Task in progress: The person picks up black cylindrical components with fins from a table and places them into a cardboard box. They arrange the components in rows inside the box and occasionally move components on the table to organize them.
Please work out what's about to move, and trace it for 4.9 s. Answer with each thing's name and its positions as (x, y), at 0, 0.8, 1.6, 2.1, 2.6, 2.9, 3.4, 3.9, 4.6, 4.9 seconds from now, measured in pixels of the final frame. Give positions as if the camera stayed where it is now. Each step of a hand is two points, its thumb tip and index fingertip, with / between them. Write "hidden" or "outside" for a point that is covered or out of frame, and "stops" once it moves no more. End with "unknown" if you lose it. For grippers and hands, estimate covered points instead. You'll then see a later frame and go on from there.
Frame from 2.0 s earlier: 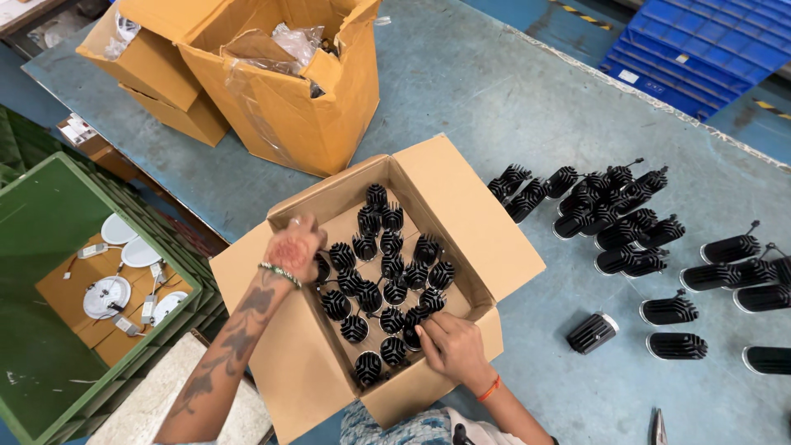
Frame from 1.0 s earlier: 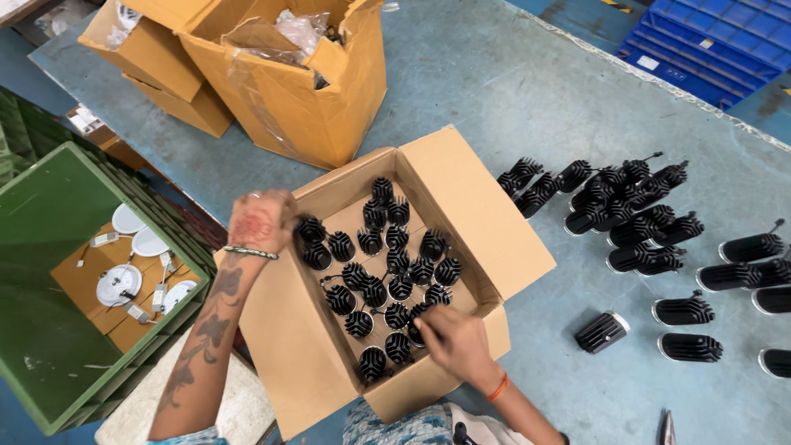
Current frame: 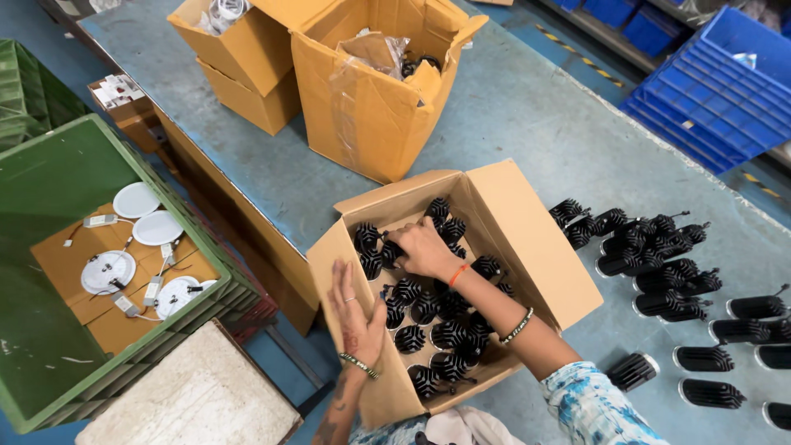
black finned cylinder: (452, 230) (452, 230) (452, 230) (452, 230) (452, 230) (452, 230) (452, 230) (448, 216) stops
left hand: (382, 299)/(349, 260) (388, 264)/(390, 232) (380, 261)/(389, 213) (389, 261)/(413, 224) (389, 254)/(416, 221) (387, 256)/(417, 220) (386, 260)/(414, 222) (383, 260)/(412, 221) stops
right hand: (401, 262)/(391, 238) (434, 271)/(413, 250) (410, 234)/(392, 204) (435, 239)/(423, 222) (430, 220)/(420, 198) (435, 219)/(446, 201) (435, 219)/(439, 192) (444, 226)/(456, 211) (444, 216)/(453, 190) (446, 239)/(458, 219)

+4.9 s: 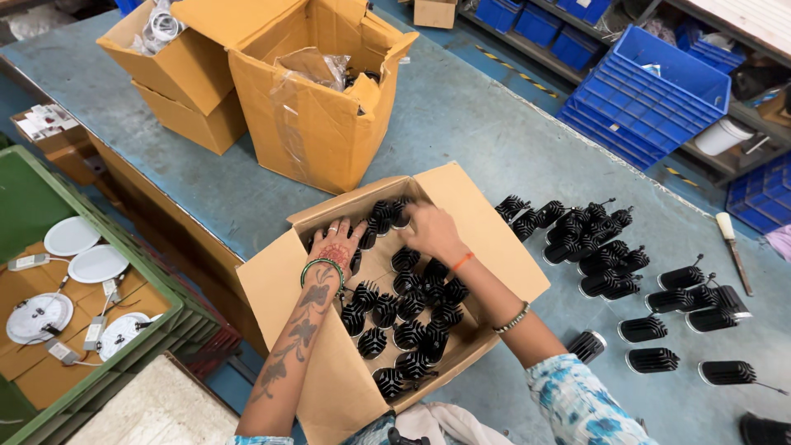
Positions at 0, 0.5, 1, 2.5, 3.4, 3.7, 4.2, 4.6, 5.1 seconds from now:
black finned cylinder: (407, 283) (407, 283) (407, 283) (407, 283) (387, 239) stops
black finned cylinder: (404, 258) (411, 235) (407, 234) (413, 225) (415, 233) stops
black finned cylinder: (366, 295) (366, 295) (366, 295) (369, 258) stops
black finned cylinder: (435, 269) (435, 269) (435, 269) (435, 269) (435, 269) (435, 269) (435, 271) (422, 255) (429, 254)
left hand: (341, 267)/(361, 222) (342, 270)/(360, 223) (342, 267)/(359, 224) (342, 267)/(357, 221) (342, 268)/(357, 220) (349, 249)/(342, 214) (352, 309)/(346, 287) stops
right hand: (399, 238)/(408, 218) (411, 242)/(414, 223) (397, 251)/(400, 231) (374, 248)/(382, 224) (392, 250)/(382, 223) (424, 243)/(418, 231) (448, 269)/(445, 263) (429, 261)/(422, 242) (443, 301)/(435, 278)

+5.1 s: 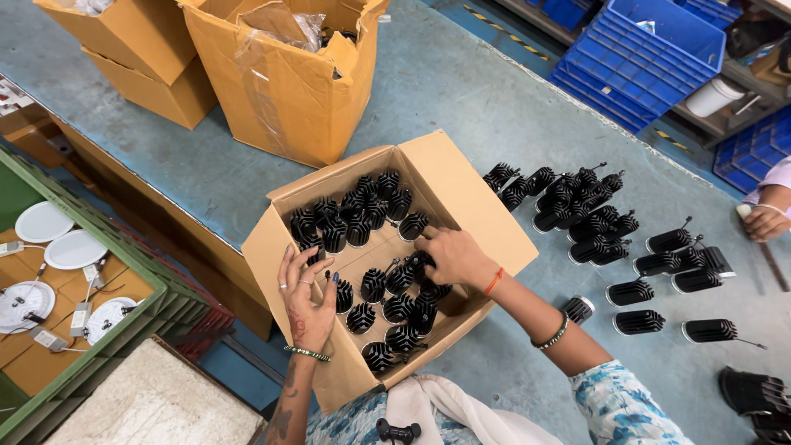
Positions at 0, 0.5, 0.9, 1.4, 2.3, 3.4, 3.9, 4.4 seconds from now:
black finned cylinder: (342, 294) (342, 294) (342, 294) (342, 294) hidden (344, 300) (334, 288) (334, 279)
black finned cylinder: (372, 284) (372, 284) (372, 284) (372, 284) (362, 272) (356, 273) (348, 271) (349, 276)
black finned cylinder: (398, 278) (398, 278) (398, 278) (402, 276) (372, 248) (377, 255) stops
black finned cylinder: (420, 263) (406, 250) (387, 237) (393, 235) stops
left hand: (333, 283)/(331, 264) (332, 284)/(332, 266) (331, 283)/(331, 266) (341, 277)/(346, 266) (350, 285)/(354, 262) (347, 274)/(348, 246) (328, 273)/(329, 270) (321, 269)/(326, 257)
right hand: (431, 271)/(422, 248) (422, 259)/(412, 237) (402, 244)/(380, 219) (410, 290)/(398, 259) (390, 261)/(367, 240) (395, 267)/(383, 240) (466, 267)/(467, 250) (373, 283)/(352, 261)

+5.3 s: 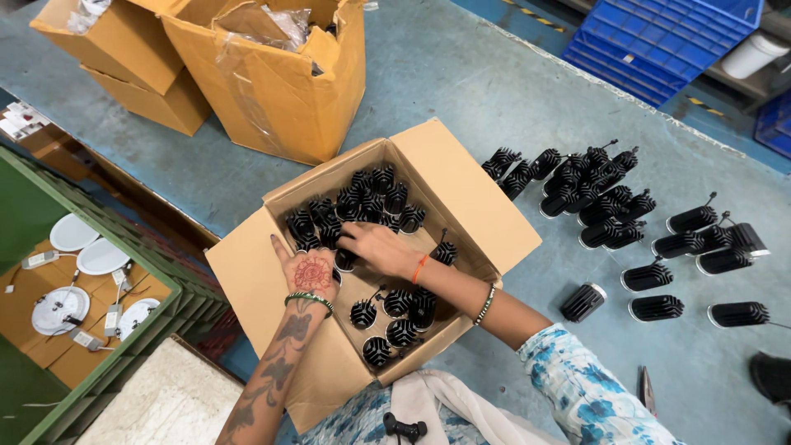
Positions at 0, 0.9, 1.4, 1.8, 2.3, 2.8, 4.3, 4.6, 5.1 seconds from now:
black finned cylinder: (400, 333) (400, 333) (400, 333) (400, 333) (400, 333) (400, 333) (428, 269) (437, 264) (420, 263)
black finned cylinder: (421, 310) (421, 310) (421, 310) (421, 310) (421, 310) (421, 310) (445, 257) (443, 254) (438, 249)
black finned cylinder: (363, 314) (363, 314) (363, 314) (367, 312) (371, 308) (369, 282) hidden hidden hidden
black finned cylinder: (397, 303) (397, 303) (397, 303) (397, 303) (405, 301) (393, 274) hidden hidden hidden
black finned cylinder: (442, 255) (445, 256) (439, 236) (434, 221) (431, 230) stops
black finned cylinder: (434, 281) (434, 281) (437, 262) (425, 239) (413, 246) hidden hidden hidden hidden
left hand: (321, 274)/(322, 272) (406, 287)/(412, 269) (437, 274)/(428, 259) (419, 250)/(408, 235) (382, 315)/(366, 295) (363, 297)/(362, 275) (424, 285)/(426, 259) (429, 279)/(428, 252) (371, 351)/(383, 331)
right hand: (360, 259)/(341, 242) (459, 261)/(441, 242) (452, 252)/(437, 238) (442, 234)/(426, 222) (408, 311)/(410, 283) (401, 286)/(395, 263) (452, 268)/(438, 249) (457, 263)/(439, 241) (413, 332)/(413, 317)

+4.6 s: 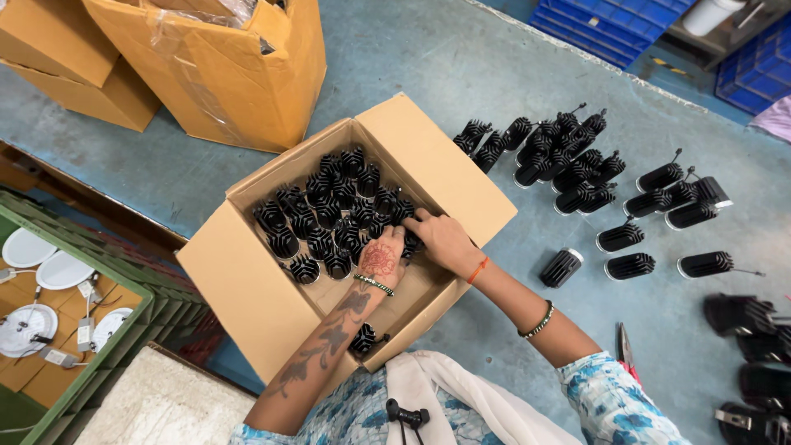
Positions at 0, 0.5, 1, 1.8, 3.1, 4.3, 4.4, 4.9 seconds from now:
black finned cylinder: (561, 267) (561, 267) (561, 267) (544, 259) (454, 250) (429, 268) (435, 264) (433, 246)
black finned cylinder: (362, 337) (354, 338) (364, 282) hidden hidden hidden hidden hidden
black finned cylinder: (407, 247) (388, 248) hidden hidden hidden hidden hidden hidden
left hand: (401, 263)/(398, 236) (349, 342)/(359, 321) (362, 293)/(370, 271) (347, 305)/(346, 282) (442, 260)/(453, 233) (413, 270)/(436, 257) (416, 265)/(442, 253) (417, 262)/(432, 234)
right hand: (427, 244)/(407, 224) (387, 318)/(386, 304) (451, 275)/(451, 264) (554, 264)/(538, 247) (598, 304)/(597, 295) (553, 288)/(550, 279) (554, 290)/(552, 281) (524, 292)/(520, 283)

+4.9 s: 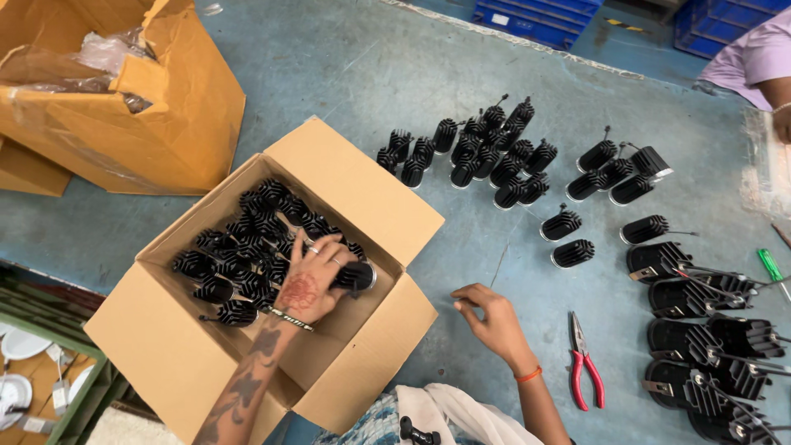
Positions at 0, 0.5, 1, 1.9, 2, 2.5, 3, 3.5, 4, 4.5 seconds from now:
open light brown cardboard box: (269, 284) (269, 284) (269, 284) (262, 284) (261, 283) (257, 264) (257, 259) (250, 257) (268, 237) (267, 240)
black finned cylinder: (355, 276) (364, 274) (371, 272) hidden hidden hidden hidden hidden hidden hidden
black finned cylinder: hidden hidden hidden (388, 183) (388, 183) (425, 250) (434, 291) stops
black finned cylinder: (412, 172) (412, 172) (412, 172) (412, 172) (412, 172) (412, 172) (416, 166) (421, 250) (427, 245) (427, 245)
black finned cylinder: (423, 152) (423, 152) (423, 152) (423, 152) (423, 152) (423, 152) (423, 152) (423, 152) (426, 153) (414, 223)
left hand: (344, 292)/(354, 261) (373, 299)/(362, 269) (363, 284)/(365, 269) (345, 285)/(314, 265) (353, 284)/(319, 265) (373, 251)/(321, 215) (367, 257)/(347, 220) (367, 259)/(346, 223) stops
right hand: (458, 305)/(454, 296) (429, 293)/(424, 286) (429, 290)/(423, 281) (395, 231)/(393, 225) (391, 205)/(401, 189) (415, 266)/(422, 238) (405, 183)/(428, 164) (432, 272)/(426, 238) (411, 165)/(429, 151) (417, 230)/(406, 200)

